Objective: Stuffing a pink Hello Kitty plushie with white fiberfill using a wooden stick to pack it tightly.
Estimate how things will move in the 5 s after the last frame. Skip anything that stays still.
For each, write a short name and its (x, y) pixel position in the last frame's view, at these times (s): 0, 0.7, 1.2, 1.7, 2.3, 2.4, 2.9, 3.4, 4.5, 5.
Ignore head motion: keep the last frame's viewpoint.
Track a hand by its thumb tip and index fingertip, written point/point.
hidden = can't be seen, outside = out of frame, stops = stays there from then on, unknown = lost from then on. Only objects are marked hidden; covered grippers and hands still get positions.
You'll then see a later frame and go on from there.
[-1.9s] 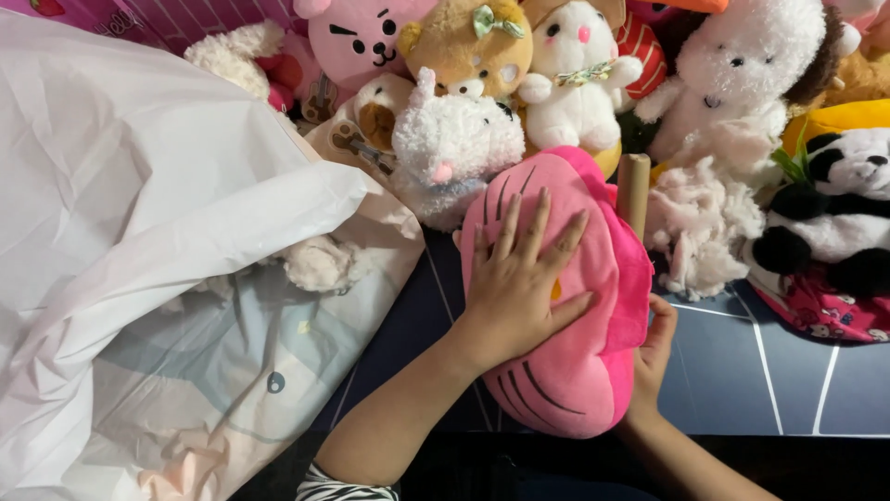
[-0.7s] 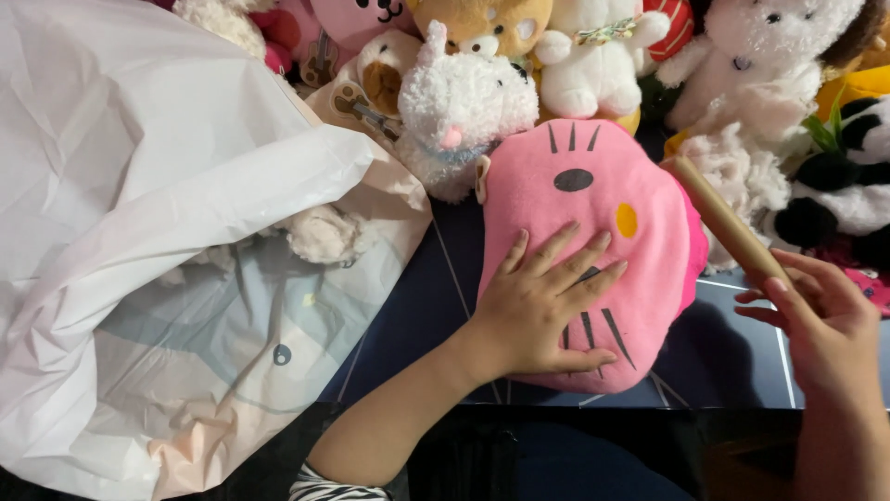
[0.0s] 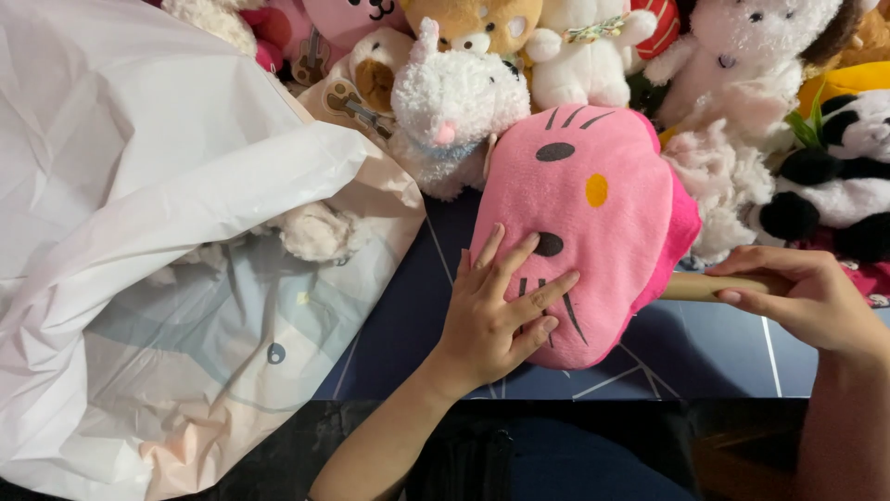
pink Hello Kitty plushie: (581, 234) (576, 233) (588, 230) (563, 207) stops
wooden stick: (716, 288) (710, 305) (679, 302) (640, 311) (663, 300) (648, 297) (647, 289) (684, 328) (683, 313) (664, 305)
left hand: (557, 316)/(574, 278) (553, 322)/(562, 303) (571, 355)/(586, 329) (548, 316)/(573, 312) (552, 315)/(565, 312) (560, 322)/(569, 321) (558, 337)/(571, 329) (541, 326)/(559, 314) stops
right hand: (723, 299)/(709, 272) (733, 319)/(729, 297) (661, 323)/(652, 304) (645, 322)/(641, 304) (681, 311)/(678, 287) (660, 302)/(656, 283) (637, 298)/(640, 286) (708, 355)/(708, 333) (701, 334)/(698, 314) (678, 323)/(680, 306)

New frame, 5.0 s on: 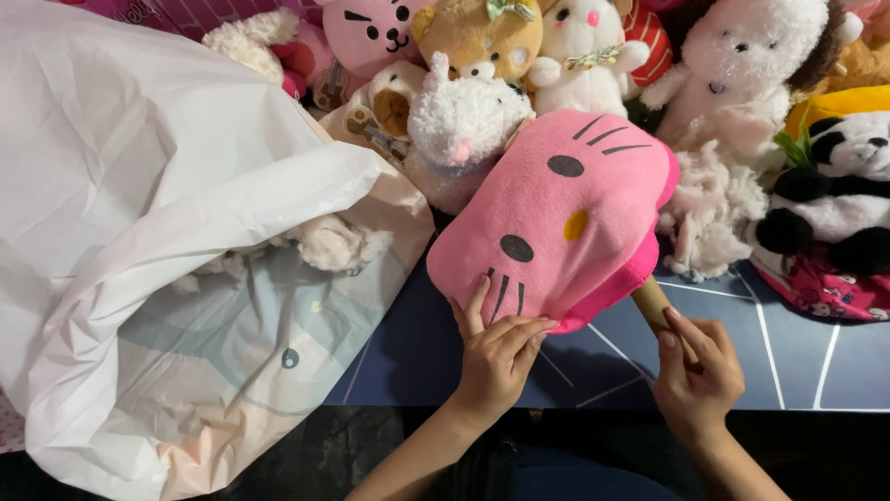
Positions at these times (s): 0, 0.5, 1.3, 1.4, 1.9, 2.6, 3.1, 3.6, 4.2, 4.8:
pink Hello Kitty plushie: (556, 223) (551, 225) (553, 217) (557, 224) (576, 233) (556, 220) (554, 232) (562, 231) (560, 242) (575, 246)
wooden stick: (658, 312) (657, 304) (685, 289) (696, 276) (740, 209) (699, 167) (595, 202) (704, 198) (588, 209) (676, 219)
left hand: (541, 331)/(556, 322) (545, 339)/(559, 331) (498, 316)/(513, 308) (473, 283)/(490, 277) (450, 201)/(463, 195) (475, 249)/(445, 188) (483, 266)/(458, 193) (467, 256)/(450, 192) (489, 279)/(474, 203) (485, 259)/(475, 220)
right hand: (672, 329)/(673, 312) (642, 294)/(643, 277) (709, 334)/(759, 306) (738, 326)/(822, 297) (822, 205)/(819, 179) (783, 160)/(816, 134) (626, 192)/(660, 173) (762, 196)/(784, 169) (617, 214)/(606, 188) (723, 214)/(740, 191)

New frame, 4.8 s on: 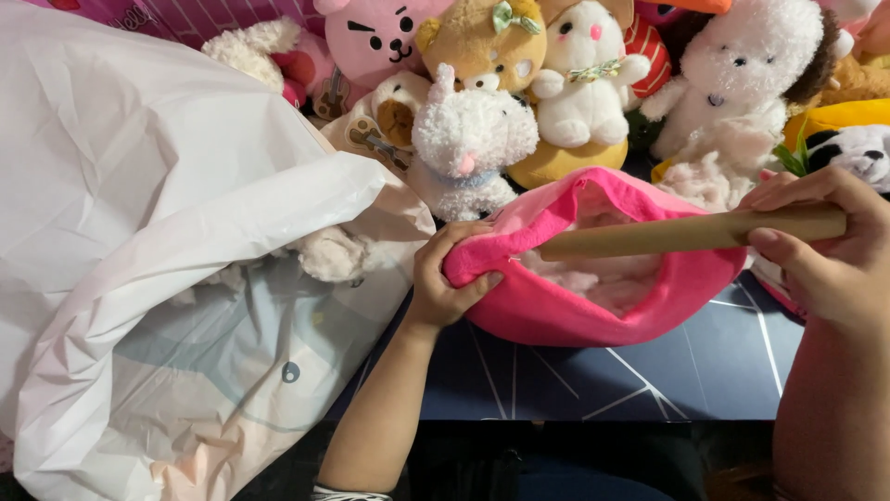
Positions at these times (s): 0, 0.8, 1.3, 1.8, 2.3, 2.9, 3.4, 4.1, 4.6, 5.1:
pink Hello Kitty plushie: (592, 260) (578, 265) (589, 265) (589, 266) (597, 269) (580, 273) (582, 248) (572, 240) (570, 232) (587, 222)
wooden stick: (693, 232) (601, 251) (644, 252) (589, 289) (723, 252) (579, 204) (715, 250) (684, 224) (683, 165) (744, 176)
left hand: (501, 273)/(489, 233) (498, 273)/(485, 232) (499, 277)/(486, 232) (510, 282)/(486, 221) (499, 270)/(488, 244) (499, 270)/(490, 242) (490, 259)/(475, 226) (488, 257)/(471, 223) (495, 261)/(482, 201) (493, 250)/(474, 217)
right hand: (741, 229)/(756, 205) (629, 266)/(638, 238) (696, 239)/(706, 232) (596, 304)/(620, 287) (810, 261)/(812, 216) (569, 232)/(576, 201) (725, 269)/(683, 232) (677, 243)/(671, 208) (689, 183)/(729, 97) (887, 161)/(812, 163)

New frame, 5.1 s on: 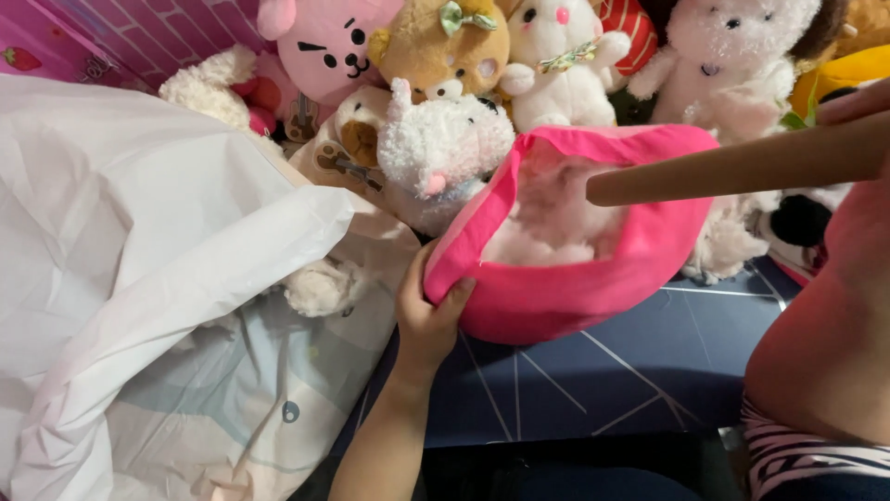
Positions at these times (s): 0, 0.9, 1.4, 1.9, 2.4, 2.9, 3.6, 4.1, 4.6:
pink Hello Kitty plushie: (567, 234) (569, 250) (537, 248) (545, 241) (548, 236) (551, 237) (545, 235) (553, 242) (563, 243)
wooden stick: (737, 167) (703, 123) (586, 198) (603, 203) (629, 210) (689, 131) (659, 189) (633, 175) (748, 186)
left hand: (468, 276)/(447, 240) (469, 313)/(428, 247) (468, 295)/(437, 228) (461, 283)/(435, 238) (468, 285)/(442, 239) (465, 288)/(441, 242) (464, 282)/(437, 234) (469, 295)/(439, 241) (466, 297)/(439, 242)
right hand: outside/(817, 143) (715, 75)/(718, 63) (577, 228)/(592, 174) unknown

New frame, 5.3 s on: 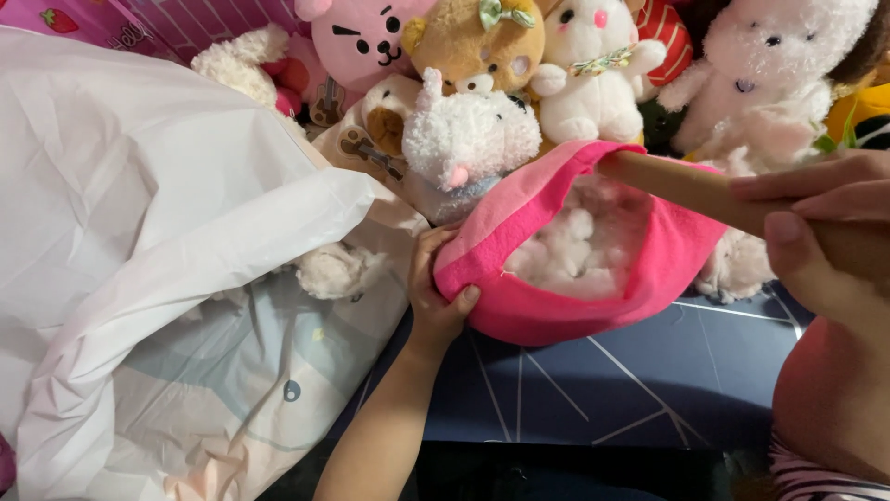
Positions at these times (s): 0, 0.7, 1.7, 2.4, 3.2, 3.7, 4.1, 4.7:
pink Hello Kitty plushie: (577, 246) (575, 242) (588, 243) (581, 217) (583, 228) (590, 233) (590, 235) (570, 250)
wooden stick: (730, 203) (716, 222) (732, 211) (703, 239) (713, 239) (590, 254) (701, 175) (591, 224)
left hand: (476, 285)/(456, 233) (476, 282)/(453, 227) (481, 285)/(454, 212) (473, 261)/(438, 205) (490, 272)/(457, 218) (504, 302)/(468, 216) (493, 289)/(458, 218) (493, 296)/(456, 222)
right hand: (767, 214)/(775, 222) (760, 209)/(766, 202) (793, 190)/(775, 195) (662, 216)/(656, 207) (804, 244)/(782, 241) (565, 277)/(561, 256) (810, 146)/(773, 142) (604, 229)/(595, 199)

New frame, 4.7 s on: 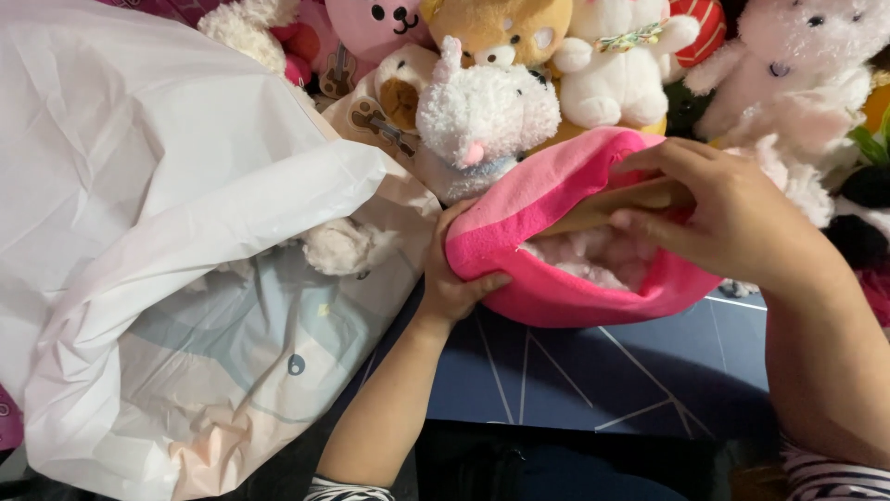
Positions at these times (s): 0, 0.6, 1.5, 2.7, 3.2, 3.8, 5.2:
pink Hello Kitty plushie: (587, 234) (608, 243) (600, 240) (589, 223) (587, 224) (586, 234) (586, 236)
wooden stick: (612, 207) (661, 196) (728, 265) (707, 209) (675, 186) (630, 212) (596, 243)
left hand: (505, 279)/(470, 201) (500, 277)/(477, 211) (487, 251)/(475, 203) (482, 242)/(452, 193) (482, 247)/(457, 194) (489, 253)/(462, 204) (486, 262)/(462, 195)
right hand: (625, 213)/(617, 182) (681, 220)/(676, 169) (766, 263)/(751, 222) (760, 239)/(758, 180) (715, 181)/(715, 151) (659, 223)/(659, 190) (613, 256)/(611, 229)

